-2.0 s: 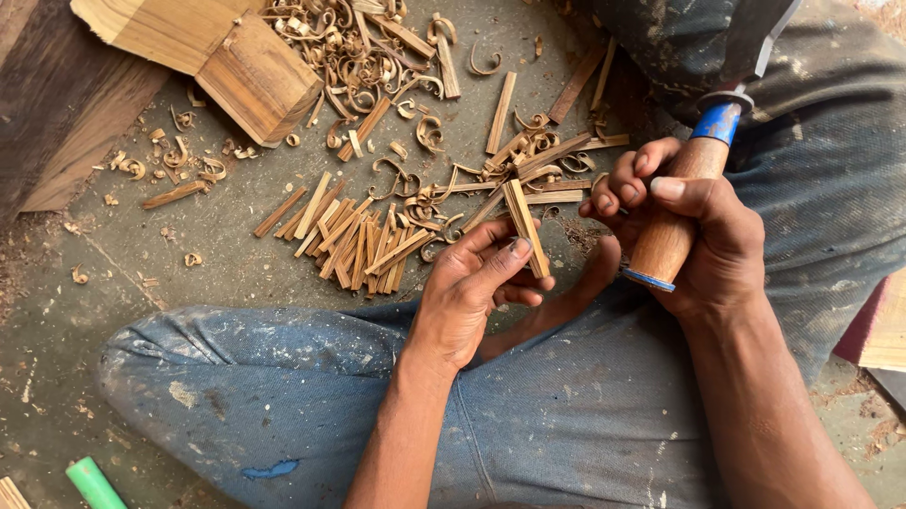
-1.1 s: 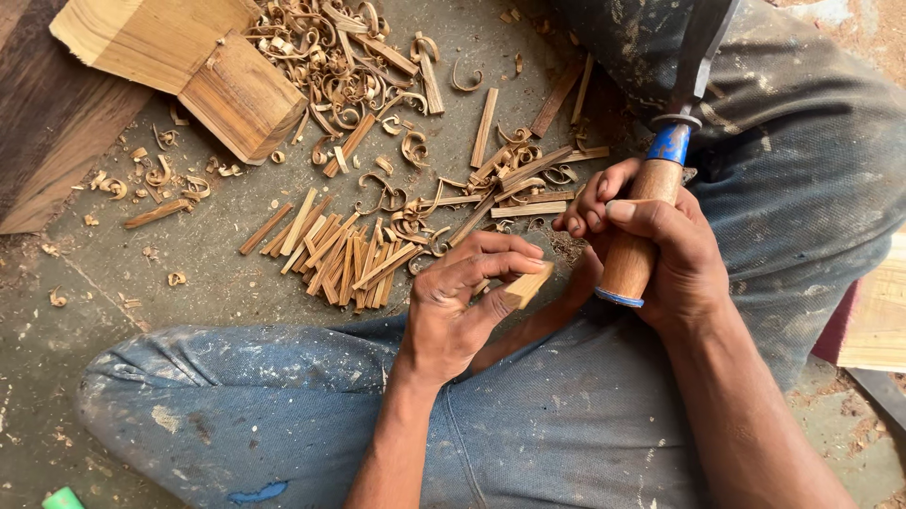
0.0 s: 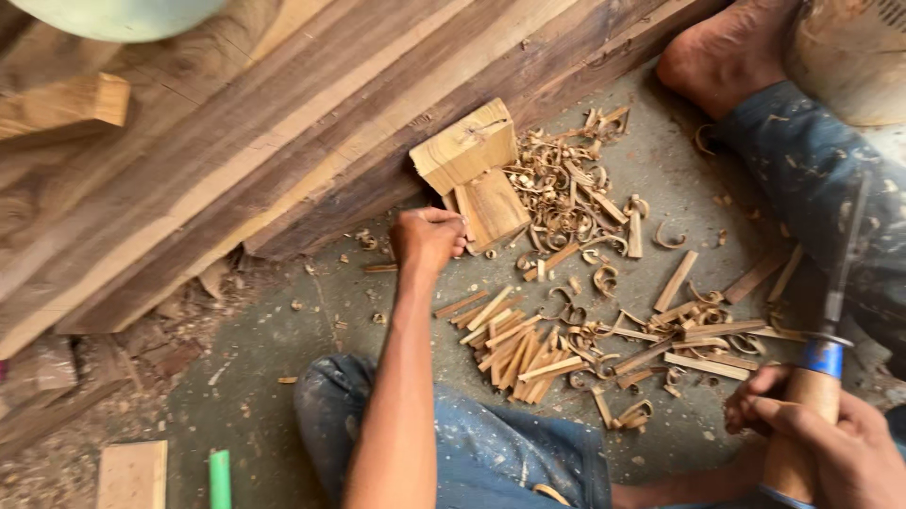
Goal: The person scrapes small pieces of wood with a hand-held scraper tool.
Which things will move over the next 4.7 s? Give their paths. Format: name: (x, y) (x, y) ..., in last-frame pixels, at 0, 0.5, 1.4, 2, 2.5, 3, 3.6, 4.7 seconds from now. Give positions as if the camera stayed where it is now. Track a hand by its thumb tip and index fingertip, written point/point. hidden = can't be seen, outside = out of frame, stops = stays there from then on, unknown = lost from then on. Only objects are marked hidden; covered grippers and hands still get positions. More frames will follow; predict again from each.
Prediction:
scraper with wooden handle and blue collar: (822, 356) (694, 364) (519, 333) (528, 340) (537, 328) (532, 323) (529, 321) (522, 299)
small wooden strip: (462, 225) (461, 210) (461, 205) (444, 205) stops
left hand: (462, 221)/(459, 217) (467, 215)/(461, 218) (468, 215)/(458, 222) (520, 353)/(487, 289) (526, 340)/(494, 279) (529, 347)/(485, 283) (526, 318)/(488, 263) (518, 312)/(488, 263)
right hand: (767, 407)/(756, 386) (665, 415)/(680, 386) (521, 359)/(529, 339) (553, 365)/(560, 392) (559, 356)/(573, 381) (556, 350)/(567, 386) (542, 324)/(557, 368) (539, 310)/(549, 353)

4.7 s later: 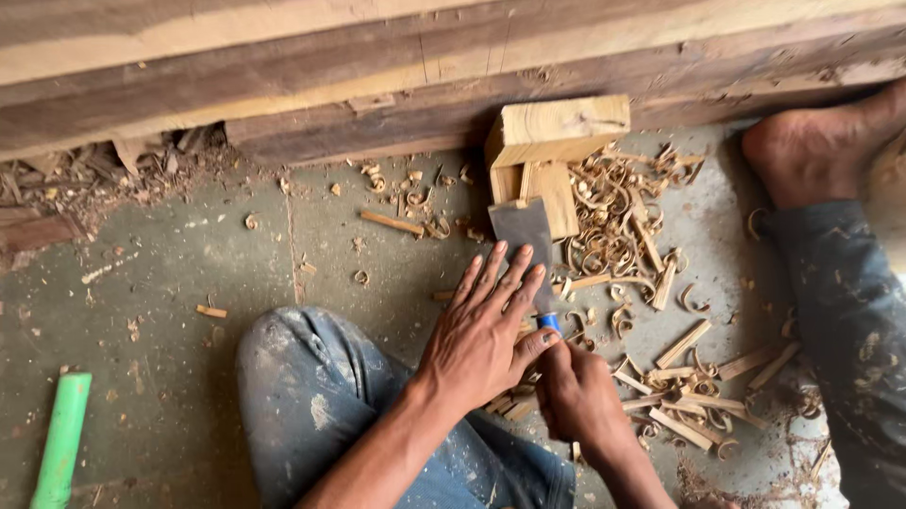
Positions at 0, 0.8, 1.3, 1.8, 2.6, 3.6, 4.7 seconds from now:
scraper with wooden handle and blue collar: (546, 320) (563, 324) (580, 335) (566, 357) (553, 308) (559, 291) (555, 273)
small wooden strip: (525, 182) (525, 182) (532, 186) (518, 195) (535, 147) stops
left hand: (550, 335)/(531, 268) (573, 334)/(548, 258) (537, 197)/(515, 200) (524, 180)/(501, 193) (549, 323)/(535, 256) (570, 310)/(551, 232) (557, 282)/(543, 222)
right hand: (555, 336)/(544, 381) (562, 329)/(560, 384) (578, 340)/(593, 392) (569, 371)/(562, 410) (556, 335)/(543, 379) (569, 317)/(554, 350) (556, 295)/(546, 353)

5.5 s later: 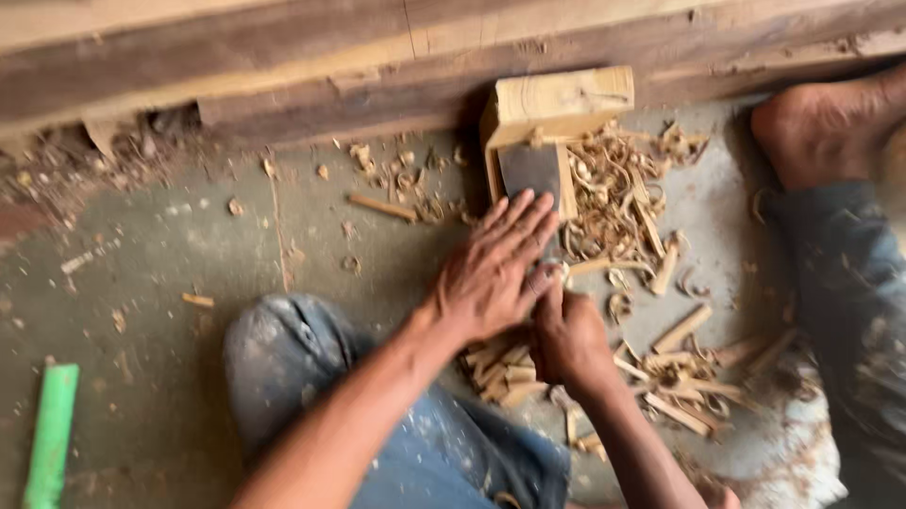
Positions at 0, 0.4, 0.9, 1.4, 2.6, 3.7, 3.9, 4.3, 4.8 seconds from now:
scraper with wooden handle and blue collar: (551, 263) (577, 296) (672, 424) (678, 426) (674, 418) (687, 455) (685, 455) (690, 450) (693, 449)
small wooden strip: (530, 146) (530, 146) hidden hidden (576, 364) (589, 491) (585, 482) (579, 454) (562, 416)
left hand: (563, 284)/(557, 216) (545, 261)/(535, 218) (561, 212)/(560, 201) (588, 219)/(583, 222) (548, 329)/(546, 307) (549, 432)/(555, 391) (550, 430)/(549, 388) (542, 406)/(548, 386) (515, 365)/(534, 374)
right hand: (544, 286)/(537, 343) (589, 300)/(564, 347) (689, 425)/(638, 469) (695, 434)/(644, 469) (687, 435)/(638, 465) (657, 502)/(641, 490) (660, 502)/(641, 490) (664, 492)/(645, 481) (668, 490)/(647, 477)

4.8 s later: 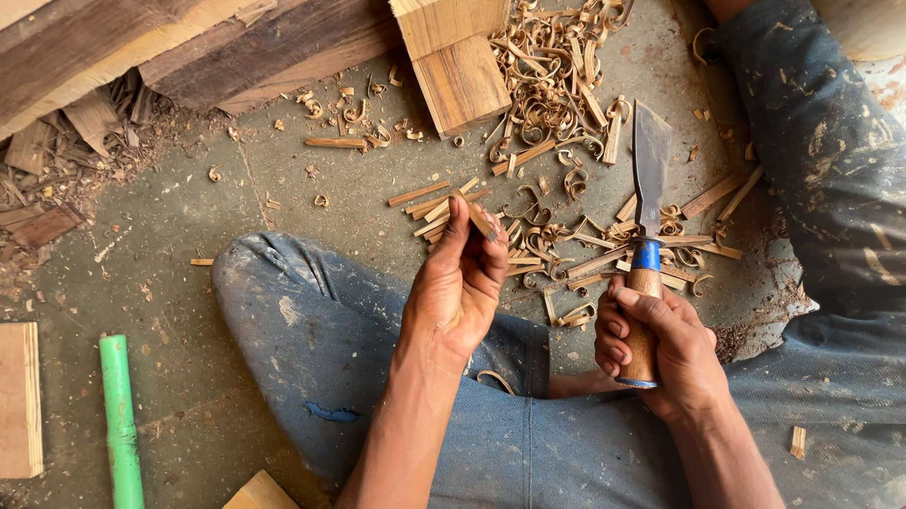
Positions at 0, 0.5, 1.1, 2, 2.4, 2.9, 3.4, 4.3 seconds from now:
scraper with wooden handle and blue collar: (646, 250) (640, 250) (635, 249) (632, 247) (629, 246) (581, 238) (485, 179) (476, 118)
small wooden strip: (476, 216) (472, 213) (472, 210) (476, 215) (464, 128) (439, 73) (437, 44) hidden
left hand: (450, 208)/(474, 216) (445, 202)/(470, 211) (444, 201)/(467, 209) (460, 213)/(477, 206) (462, 124)/(452, 111) (434, 66)/(429, 72) (467, 150)/(451, 113) (479, 129)/(453, 63)
right hand: (628, 292)/(613, 292) (624, 291)/(610, 291) (620, 291)/(608, 294) (618, 287)/(607, 292) (605, 289)/(600, 293) (567, 265)/(574, 263) (491, 196)/(484, 230) (483, 131)/(489, 192)

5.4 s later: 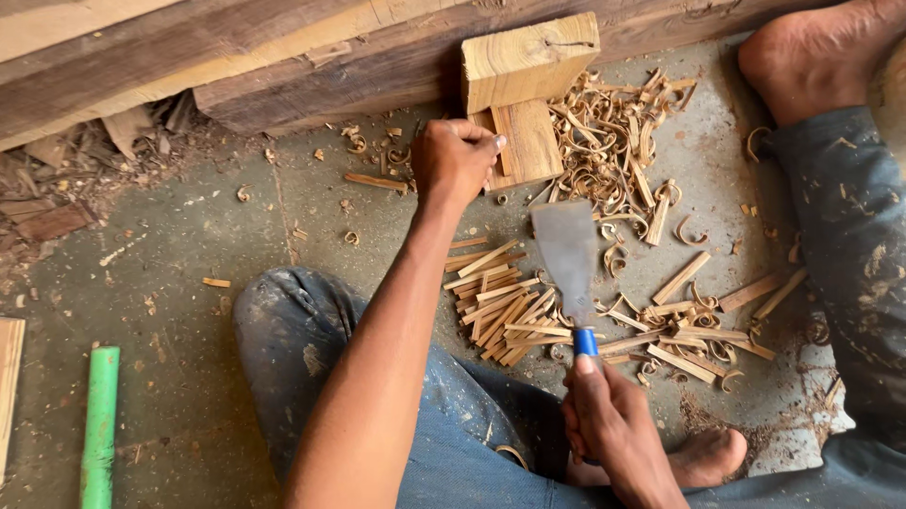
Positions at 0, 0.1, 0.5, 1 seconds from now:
left hand: (496, 142)/(492, 145) (498, 141)/(492, 147) (516, 154)/(492, 151) (496, 153)/(488, 156)
right hand: (582, 360)/(570, 395) (575, 361)/(561, 392) (573, 358)/(562, 391) (552, 391)/(563, 377)

